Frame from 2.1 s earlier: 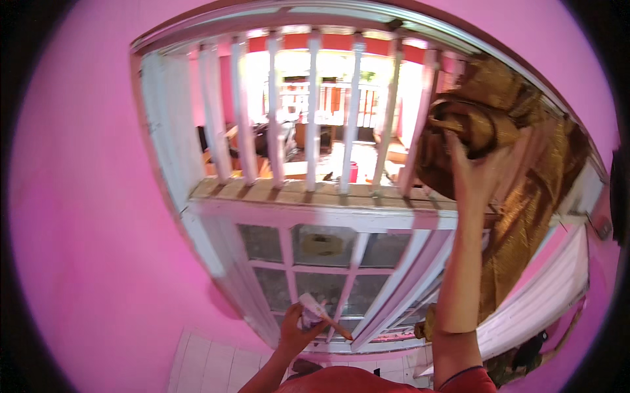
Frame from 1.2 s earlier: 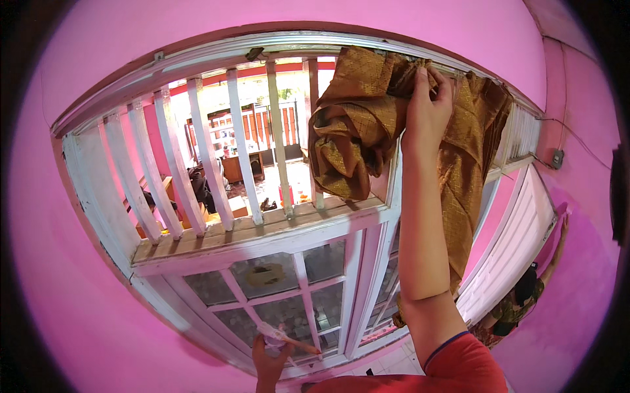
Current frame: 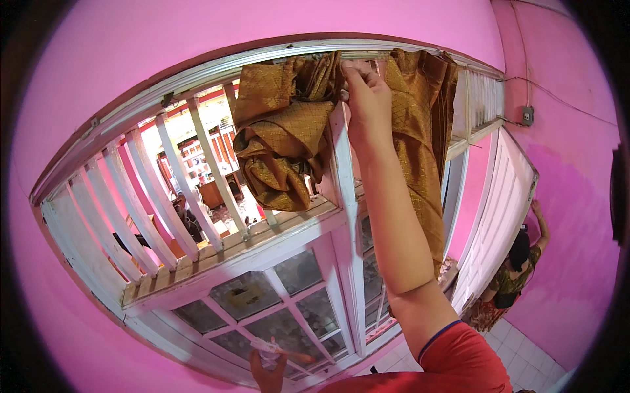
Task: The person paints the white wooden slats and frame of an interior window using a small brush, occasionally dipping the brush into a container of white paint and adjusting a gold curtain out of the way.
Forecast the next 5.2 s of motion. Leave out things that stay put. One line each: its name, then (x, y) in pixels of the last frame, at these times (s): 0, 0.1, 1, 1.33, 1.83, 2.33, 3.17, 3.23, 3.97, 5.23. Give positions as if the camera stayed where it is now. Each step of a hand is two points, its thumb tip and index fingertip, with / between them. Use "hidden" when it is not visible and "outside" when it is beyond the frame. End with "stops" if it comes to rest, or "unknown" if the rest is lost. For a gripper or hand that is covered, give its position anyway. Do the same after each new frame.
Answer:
gold knotted curtain: (285, 128) (284, 127) (285, 126) (284, 128) (283, 129) (273, 133) (268, 127) (269, 122) (258, 132) hidden
right hand: (346, 66)/(343, 63) (343, 64)/(342, 61) (353, 56)/(343, 53) (339, 58)/(335, 57) (327, 60)/(327, 66) (267, 91)/(281, 82) (241, 94)/(246, 84) (223, 107)/(226, 94) (287, 73)/(301, 69) unknown

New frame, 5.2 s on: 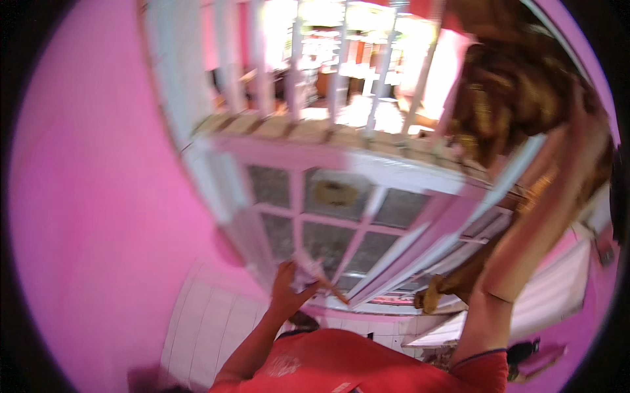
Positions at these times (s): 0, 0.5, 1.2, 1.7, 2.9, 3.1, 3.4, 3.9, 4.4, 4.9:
small paint cup: (304, 279) (299, 273) stops
small wooden-handled paintbrush: (321, 279) (316, 275) stops
left hand: (317, 285)/(300, 264) (313, 281)/(299, 261) (311, 278)/(296, 259) (313, 278)/(297, 258) (308, 279)/(288, 252) (308, 278)/(292, 257) (308, 279)/(289, 252) (310, 277)/(290, 252) (310, 275)/(297, 257) (311, 275)/(297, 258)

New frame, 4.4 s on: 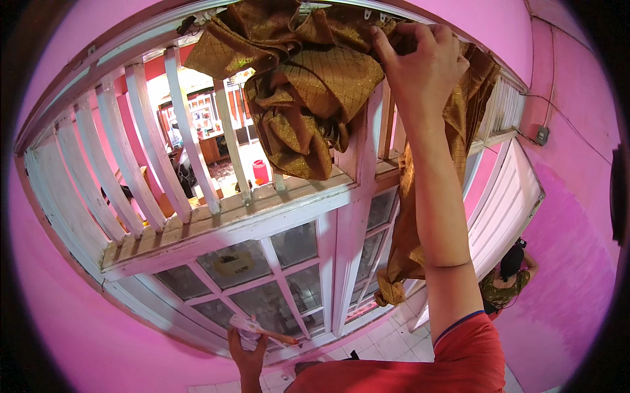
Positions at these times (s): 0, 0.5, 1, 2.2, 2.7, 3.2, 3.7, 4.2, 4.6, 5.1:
gold knotted curtain: (303, 84) (299, 85) (306, 84) (295, 83) (289, 84) (303, 80) (304, 76) (305, 74) (309, 80) (347, 93)
right hand: (382, 33)/(402, 33) (323, 21)/(333, 17) (400, 30)/(414, 28) (318, 28)/(337, 25) (338, 26)/(360, 17) (284, 119)/(362, 77) (320, 97)/(334, 77) (322, 85)/(337, 74) (339, 81)/(355, 81) (384, 42)/(401, 28)

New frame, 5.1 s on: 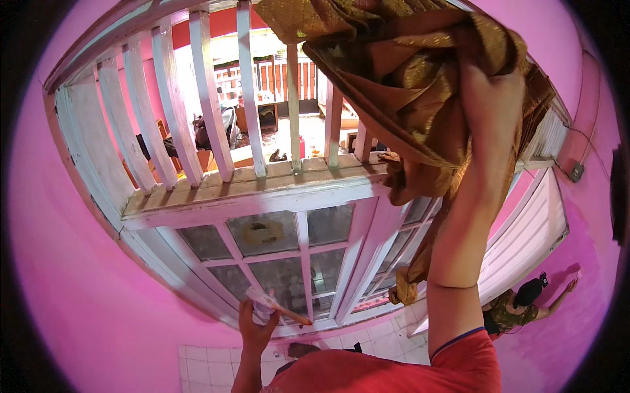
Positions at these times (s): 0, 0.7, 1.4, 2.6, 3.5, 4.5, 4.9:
gold knotted curtain: (418, 84) (305, 105) (113, 111) (254, 227) (324, 205) (329, 167) (305, 142)
small paint cup: (262, 310) (248, 319) (229, 335) outside (190, 389) (188, 377) (184, 379)
small wooden-handled paintbrush: (278, 307) (263, 313) (246, 326) outside (201, 380) (197, 370) (194, 371)
left hand: (279, 314)/(256, 300) (266, 317)/(241, 305) (245, 333)/(218, 325) outside (204, 385)/(177, 384) (200, 376)/(173, 374) (199, 375)/(174, 371)
right hand: (462, 44)/(477, 34) (404, 18)/outside (106, 113)/(100, 86) (211, 291)/(190, 277) (286, 313)/(250, 316) (329, 212)/(255, 226) (337, 52)/(315, 48)

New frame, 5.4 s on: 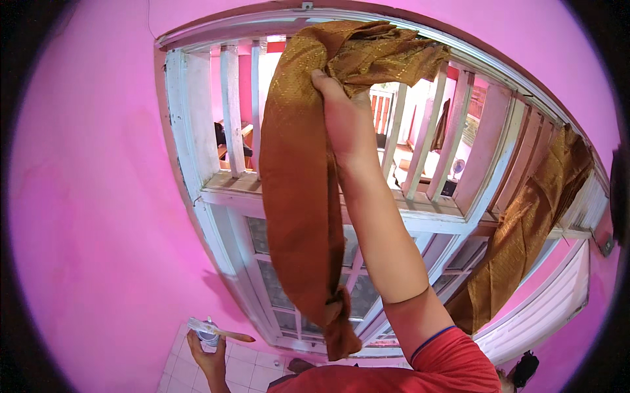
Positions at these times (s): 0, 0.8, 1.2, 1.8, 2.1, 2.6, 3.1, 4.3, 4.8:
gold knotted curtain: (300, 157) (209, 175) (197, 178) (194, 207) (197, 221) (216, 232) (233, 207) (204, 203) (214, 205)
right hand: (317, 71)/(315, 66) (211, 100)/(217, 104) (187, 113)/(191, 117) (175, 123)/(182, 121) (171, 127)/(187, 115) (183, 194)/(192, 179) (227, 246)/(226, 233) (210, 244)/(208, 228) (229, 236)/(218, 237)

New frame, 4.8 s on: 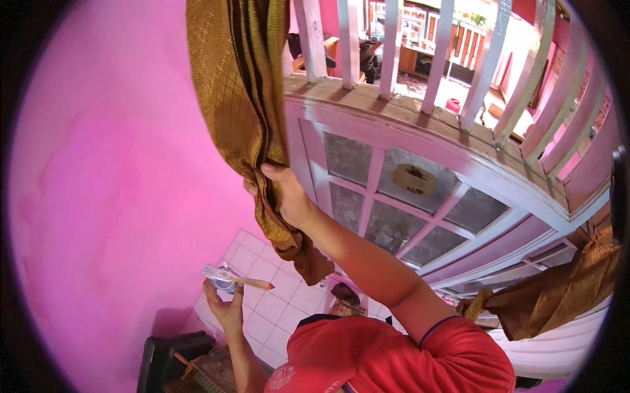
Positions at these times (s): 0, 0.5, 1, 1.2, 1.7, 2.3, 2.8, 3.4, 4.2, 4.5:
gold knotted curtain: (248, 113) (265, 122) (285, 120) (286, 116) (289, 109) (288, 102) (292, 100) (313, 91) (301, 96) (299, 103)
left hand: (240, 284)/(216, 273) (241, 284)/(216, 274) (242, 283)/(218, 272) (242, 283)/(220, 272) (244, 282)/(221, 271) (245, 283)/(226, 273) stops
right hand: (266, 160)/(250, 160) (281, 184)/(272, 173) (314, 214)/(308, 179) (318, 215)/(313, 175) (319, 216)/(317, 172) (319, 209)/(318, 162) (341, 163)/(314, 167) (328, 199)/(314, 187) (278, 213)/(280, 191) (290, 249)/(286, 208)

